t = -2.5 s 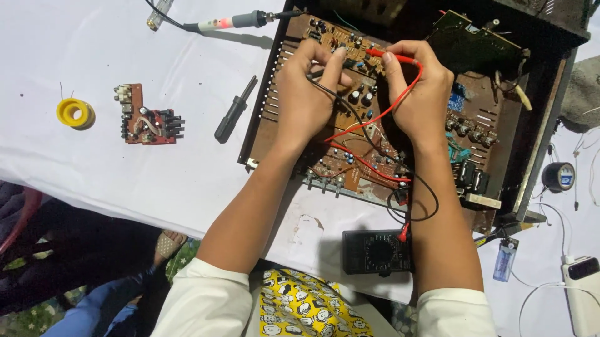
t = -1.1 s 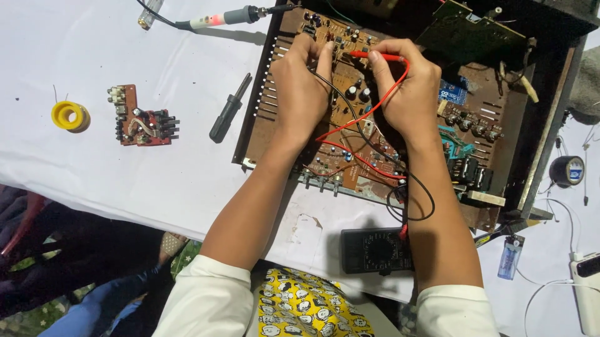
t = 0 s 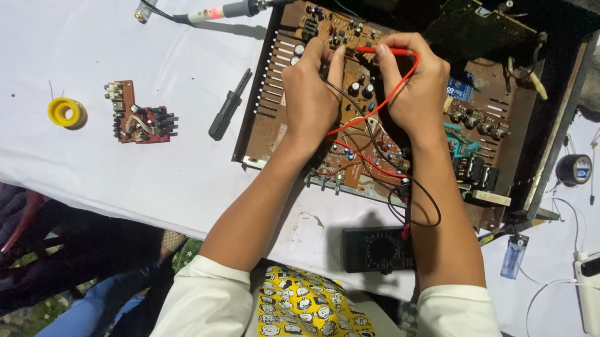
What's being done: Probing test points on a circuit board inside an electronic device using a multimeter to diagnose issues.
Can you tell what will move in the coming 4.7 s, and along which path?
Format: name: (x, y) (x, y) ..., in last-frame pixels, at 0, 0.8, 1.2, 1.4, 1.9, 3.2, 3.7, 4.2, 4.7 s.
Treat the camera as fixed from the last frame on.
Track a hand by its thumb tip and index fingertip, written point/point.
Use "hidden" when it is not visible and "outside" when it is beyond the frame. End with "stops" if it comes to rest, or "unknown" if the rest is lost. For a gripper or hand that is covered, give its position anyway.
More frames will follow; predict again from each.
left hand: (340, 48)/(331, 70) (336, 45)/(327, 66) (336, 44)/(326, 66) (336, 44)/(325, 66) (337, 43)/(326, 67) (339, 42)/(334, 57) (343, 45)/(340, 59) stops

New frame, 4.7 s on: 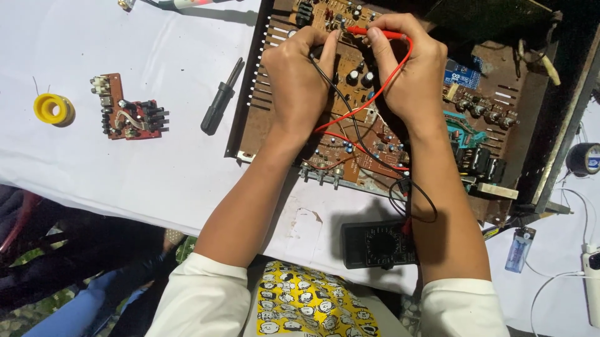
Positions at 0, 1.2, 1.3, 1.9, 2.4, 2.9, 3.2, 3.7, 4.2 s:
red multimeter probe: (371, 32) (372, 32) (372, 32) (416, 15) (420, 11) (433, 13) (358, 46) (359, 60) (374, 65)
black multimeter probe: (317, 50) (315, 50) (314, 49) (333, 49) (342, 43) (337, 41) (343, 57) (371, 75) (392, 69)
left hand: (338, 29)/(334, 44) (336, 29)/(334, 49) (337, 27)/(334, 47) (359, 28)/(354, 41) (370, 20)/(362, 47) (360, 17)/(356, 44) (361, 56)/(373, 46) (399, 86)/(394, 102) (411, 64)/(419, 97)
right hand: (373, 29)/(370, 29) (374, 29)/(371, 28) (373, 29)/(371, 29) (434, 6)/(421, 10) (433, 3)/(430, 12) (444, 27)/(453, 20) (372, 60)/(369, 51) (380, 54)/(360, 48) (409, 58)/(385, 62)

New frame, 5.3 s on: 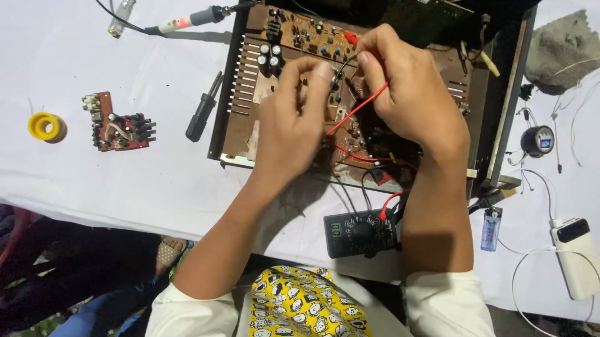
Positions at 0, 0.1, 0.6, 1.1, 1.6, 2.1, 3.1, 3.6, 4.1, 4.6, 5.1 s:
red multimeter probe: (354, 40) (360, 44) (376, 61) (337, 89) (323, 126) (363, 138) (362, 100) (360, 72) (364, 58) stops
black multimeter probe: (354, 57) (359, 63) (387, 86) (418, 111) (416, 116) (408, 148) (475, 104) (412, 99) (400, 88) (404, 86) (405, 84)
left hand: (326, 72)/(335, 77) (346, 82)/(329, 68) (380, 112)/(356, 126) (328, 106)/(334, 120) (332, 130)/(321, 126) (389, 146)/(353, 128) (353, 78)/(363, 92) (363, 68)/(361, 88) (367, 51)/(376, 49) (367, 50)/(366, 73) (365, 49)/(359, 80)
right hand: (365, 55)/(361, 55) (364, 61)/(362, 67) (375, 82)/(377, 85) (378, 112)/(385, 78) (383, 106)/(383, 103) (378, 131)/(369, 127) (476, 91)/(456, 85) (420, 94)/(417, 93) (411, 74)/(408, 81) (415, 68)/(413, 76) (418, 65)/(415, 74)

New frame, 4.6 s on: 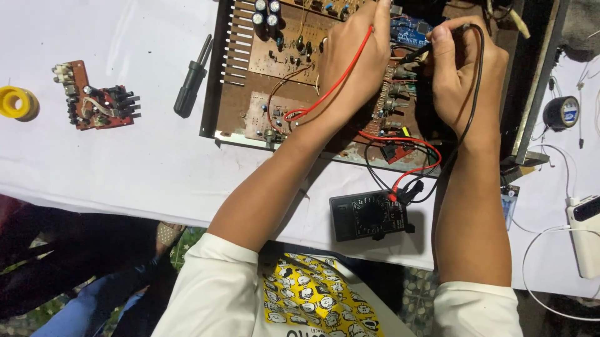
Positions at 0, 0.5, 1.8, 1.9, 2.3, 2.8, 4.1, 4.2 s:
black multimeter probe: (425, 49) (425, 47) (424, 47) (425, 47) (425, 47) (427, 46) (432, 59) (435, 58)
left hand: (384, 2)/(380, 34) (382, 1)/(372, 42) (388, 7)/(377, 40) (386, 7)/(380, 34) (386, 8)/(388, 20) (385, 6)/(380, 41) (387, 17)/(372, 62) (388, 14)/(372, 61)
right hand: (440, 26)/(436, 36) (443, 23)/(438, 35) (435, 28)/(430, 35) (436, 28)/(432, 35) (434, 28)/(431, 36) (435, 27)/(432, 35) (439, 47)/(431, 57) (443, 43)/(435, 51)

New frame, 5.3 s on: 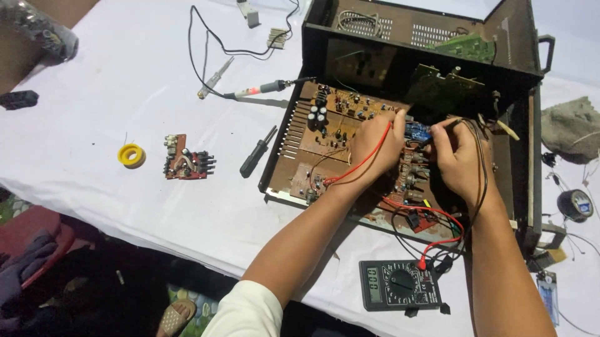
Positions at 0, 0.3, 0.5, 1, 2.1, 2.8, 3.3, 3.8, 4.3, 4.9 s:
red multimeter probe: (395, 114) (397, 114) (398, 114) (398, 114) (401, 115) (398, 114) (396, 114) (401, 115) (402, 113) (407, 118)
left hand: (401, 111)/(396, 137) (402, 111)/(398, 136) (404, 112)/(399, 136) (404, 111)/(399, 136) (407, 113)/(401, 136) (405, 111)/(400, 134) (404, 111)/(394, 137) (407, 113)/(400, 136) (410, 112)/(400, 137) (414, 117)/(403, 138)

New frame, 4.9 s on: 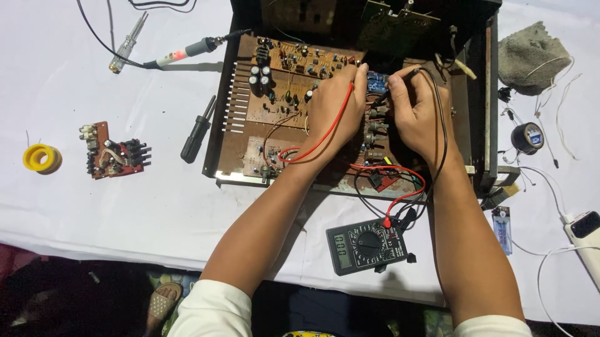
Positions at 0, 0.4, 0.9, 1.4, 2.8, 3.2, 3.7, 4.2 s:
black multimeter probe: (391, 90) (389, 86) (379, 90) stops
right hand: (394, 76)/(391, 85) (386, 80)/(384, 86) (374, 88)/(375, 91) (370, 92)/(372, 93) (375, 89)/(374, 93) (374, 89)/(376, 94) (371, 92)/(374, 95) (370, 92)/(373, 96)

